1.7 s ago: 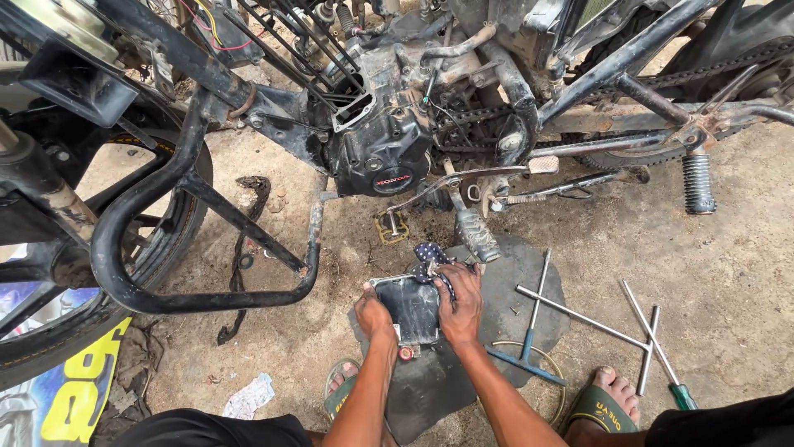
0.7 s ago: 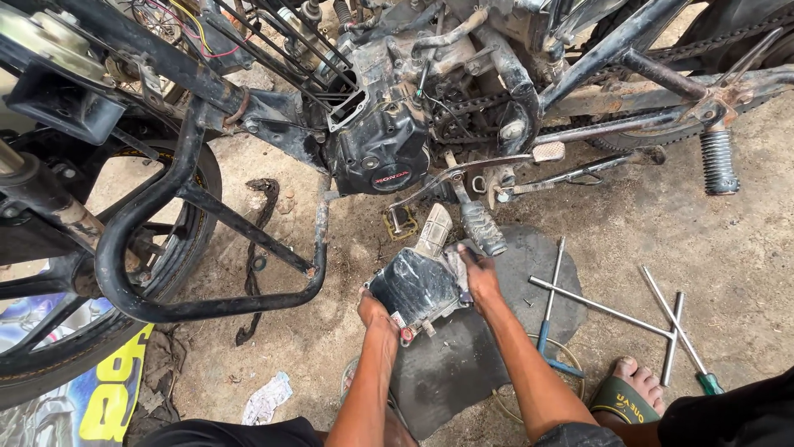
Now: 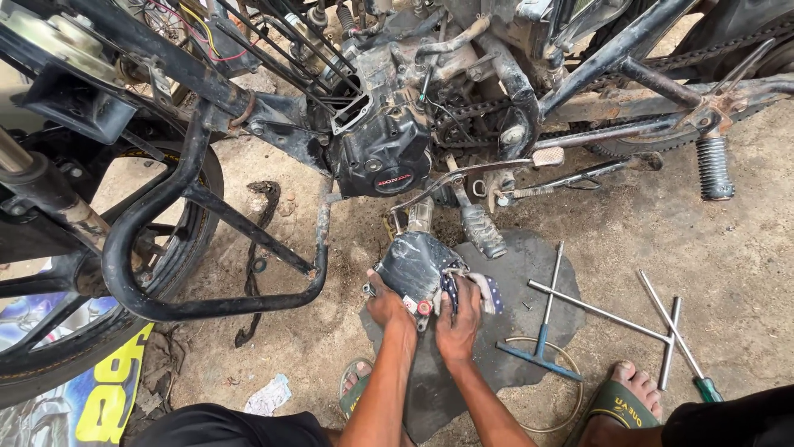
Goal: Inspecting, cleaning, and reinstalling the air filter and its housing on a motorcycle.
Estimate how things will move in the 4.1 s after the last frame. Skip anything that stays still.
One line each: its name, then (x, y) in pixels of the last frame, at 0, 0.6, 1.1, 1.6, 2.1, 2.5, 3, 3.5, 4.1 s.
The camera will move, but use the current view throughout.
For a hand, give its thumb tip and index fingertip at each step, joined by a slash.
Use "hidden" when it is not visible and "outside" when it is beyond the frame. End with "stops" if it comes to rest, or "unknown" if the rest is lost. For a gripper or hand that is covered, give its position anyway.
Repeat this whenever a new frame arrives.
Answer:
black air filter cover with intake spout: (416, 267) (413, 261) (412, 256) (426, 256) (424, 280) (426, 283) (439, 278) (447, 316) (438, 314)
navy polka-dot rag: (474, 289) (482, 277) (432, 320) (437, 321) (463, 331) (481, 292) (459, 331) (463, 282) (491, 278)
left hand: (371, 268)/(395, 286) (368, 268)/(393, 280) (367, 268)/(393, 276) (381, 273)/(403, 277) (384, 263)/(402, 271) (387, 264)/(405, 266) (396, 275)/(415, 284) (405, 282)/(423, 287) (398, 290)/(416, 292)
right hand: (449, 291)/(461, 273) (454, 295)/(443, 274) (437, 318)/(434, 304) (431, 306)/(439, 291) (465, 298)/(462, 297) (466, 316)/(476, 291) (419, 323)/(407, 294) (449, 254)/(460, 249) (501, 250)/(513, 248)

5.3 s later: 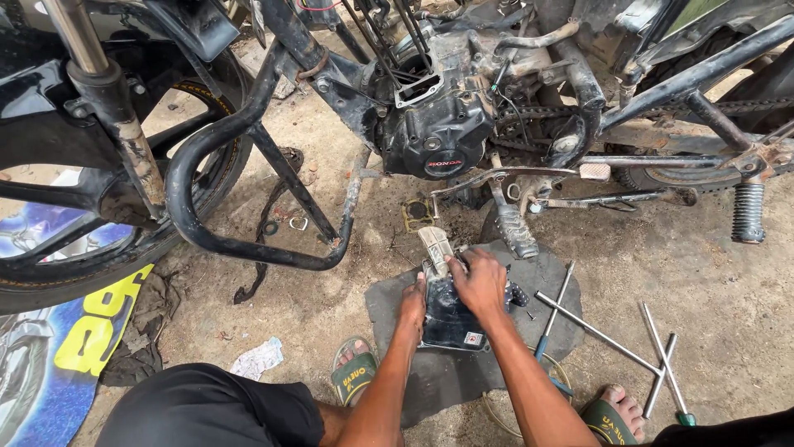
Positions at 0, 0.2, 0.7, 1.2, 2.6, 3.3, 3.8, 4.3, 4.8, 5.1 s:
black air filter cover with intake spout: (449, 315) (445, 307) (477, 304) (459, 313) (451, 331) (450, 306) (442, 309) (448, 321) (467, 332) (469, 330)
navy polka-dot rag: (506, 293) (500, 275) (460, 259) (498, 282) (479, 262) (493, 314) (494, 321) (446, 403) stops
left hand: (421, 275)/(434, 288) (418, 271)/(430, 279) (409, 273)/(429, 271) (420, 281)/(429, 283) (462, 277)/(462, 272) (451, 311)/(432, 269) (447, 321)/(428, 274) (448, 328)/(434, 282) (463, 313)/(452, 279) (455, 287)/(443, 291)
right hand: (447, 260)/(461, 261) (440, 258)/(448, 253) (411, 284)/(419, 274) (563, 280)/(555, 284) (467, 283)/(472, 269) (463, 349)/(481, 333) (455, 351)/(467, 349) (453, 367)/(456, 378) (500, 315)/(479, 321) (508, 318)/(485, 321)

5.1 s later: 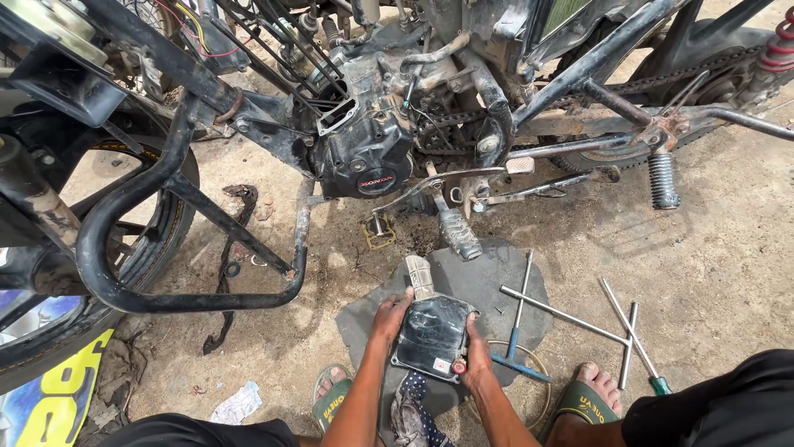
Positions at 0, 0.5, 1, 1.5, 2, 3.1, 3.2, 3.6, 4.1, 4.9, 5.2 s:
black air filter cover with intake spout: (433, 333) (389, 318) (414, 310) (415, 328) (411, 347) (397, 327) (395, 326) (411, 315) (402, 311) (416, 333) (410, 312)
navy polka-dot rag: (414, 413) (414, 413) (425, 414) (453, 288) (425, 289) (419, 308) (420, 305) (405, 338) (420, 307) (413, 294) (386, 335)
left hand: (414, 292)/(407, 298) (380, 280)/(379, 281) (378, 276)/(384, 277) (391, 268)/(402, 279) (401, 283)/(403, 285) (380, 273)/(373, 267) (381, 274)/(372, 269) (387, 275)/(379, 272) (369, 276)/(358, 282) (392, 280)/(381, 277) (366, 280)/(353, 284)
right hand: (470, 313)/(450, 320) (437, 321)/(423, 327) (436, 394)/(430, 384) (436, 288)/(437, 278) (417, 294)/(417, 287) (416, 333)/(415, 313) (412, 334)/(411, 316) (386, 328)/(382, 326) (396, 332)/(406, 325) (408, 296)/(411, 287) (385, 327)/(382, 320)

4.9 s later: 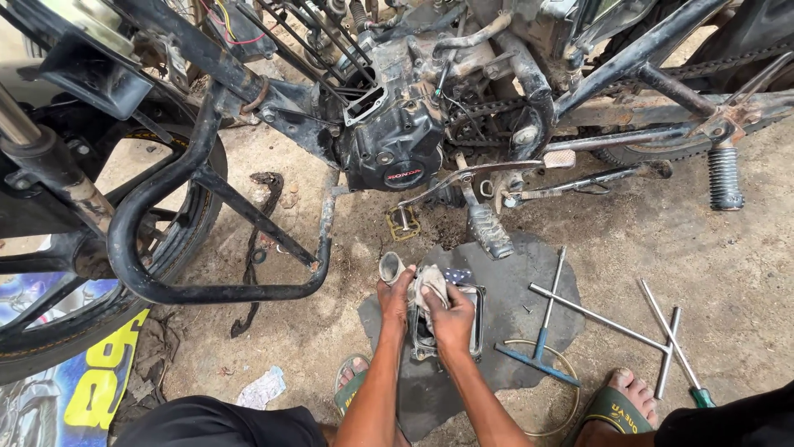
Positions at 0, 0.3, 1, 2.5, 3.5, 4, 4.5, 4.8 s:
black air filter cover with intake spout: (437, 323) (431, 300) (435, 300) (447, 299) (430, 296) (427, 297) (468, 327) (496, 335)
navy polka-dot rag: (435, 284) (406, 326) (416, 325) (439, 335) (492, 391) (522, 411) stops
left hand: (413, 267)/(402, 262) (387, 266)/(373, 269) (389, 265)/(376, 268) (406, 257)/(391, 256) (377, 255)/(371, 261) (422, 246)/(396, 251) (434, 278)/(436, 283) (485, 293)/(482, 296)
right hand: (430, 285)/(433, 275) (405, 315)/(401, 308) (420, 326)/(414, 309) (433, 315)/(427, 315) (485, 360)/(481, 346) (425, 310)/(435, 279) (501, 312)/(493, 308) (546, 305)/(529, 310)

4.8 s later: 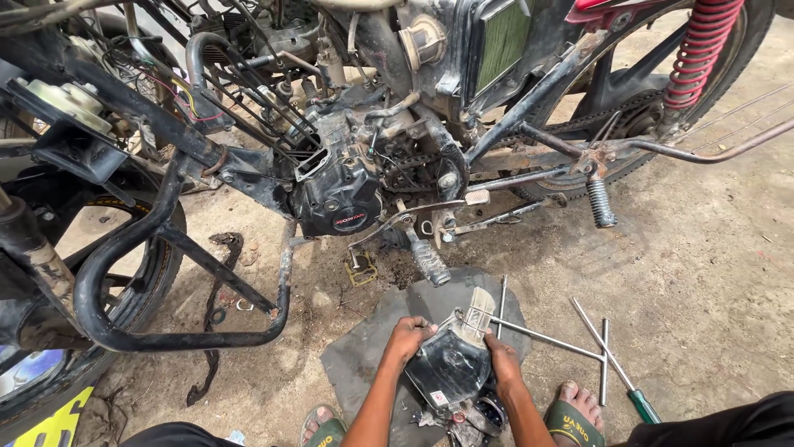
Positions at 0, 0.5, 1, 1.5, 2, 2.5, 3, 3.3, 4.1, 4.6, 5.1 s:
black air filter cover with intake spout: (449, 365) (477, 328) (498, 273) (481, 115) (484, 80) (491, 64) (496, 60) (496, 48) (503, 38) (494, 56) (499, 60)
navy polka-dot rag: (471, 425) (471, 425) (471, 425) (471, 425) (471, 425) (471, 425) (471, 425) (471, 425) (471, 425) (471, 425) (459, 384)
left hand: (435, 327)/(433, 331) (461, 292)/(452, 294) (480, 245)/(477, 240) (481, 8)/outside outside outside outside (481, 19)/outside (469, 39)/outside (462, 72)/(453, 15) (429, 364)/(421, 356)
right hand: (488, 331)/(476, 338) (477, 316)/(506, 295) (497, 249)/(541, 238) (505, 67)/(527, 66) (510, 12)/(553, 21) outside/(548, 16) outside/(576, 17) outside/(577, 17) (495, 54)/(521, 45) (518, 90)/(552, 79) (441, 396)/(456, 376)

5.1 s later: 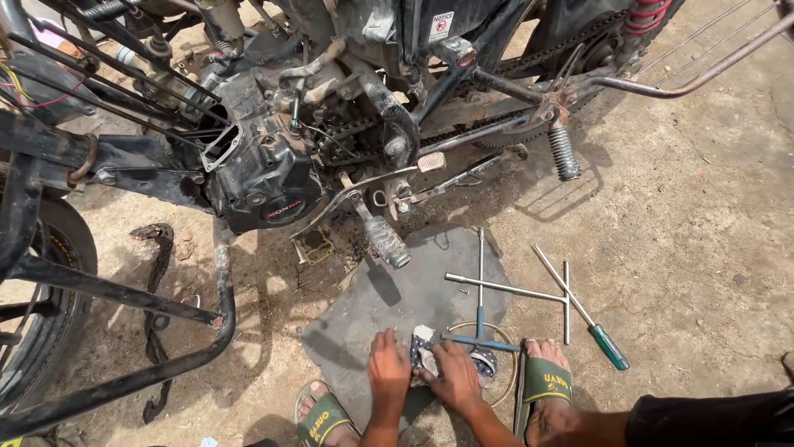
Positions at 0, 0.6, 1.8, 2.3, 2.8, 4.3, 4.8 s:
left hand: (404, 339)/(395, 332) (389, 358)/(382, 359) (388, 72)/(383, 66) (378, 48)/(370, 42) (376, 48)/(368, 43) (376, 53)/(367, 50) (378, 55)/(368, 49)
right hand: (420, 370)/(433, 347) (460, 290)/(463, 282) (413, 45)/(420, 39) (413, 39)/(415, 29) (408, 31)/(416, 26) (407, 45)/(413, 51) (402, 44)/(411, 55)

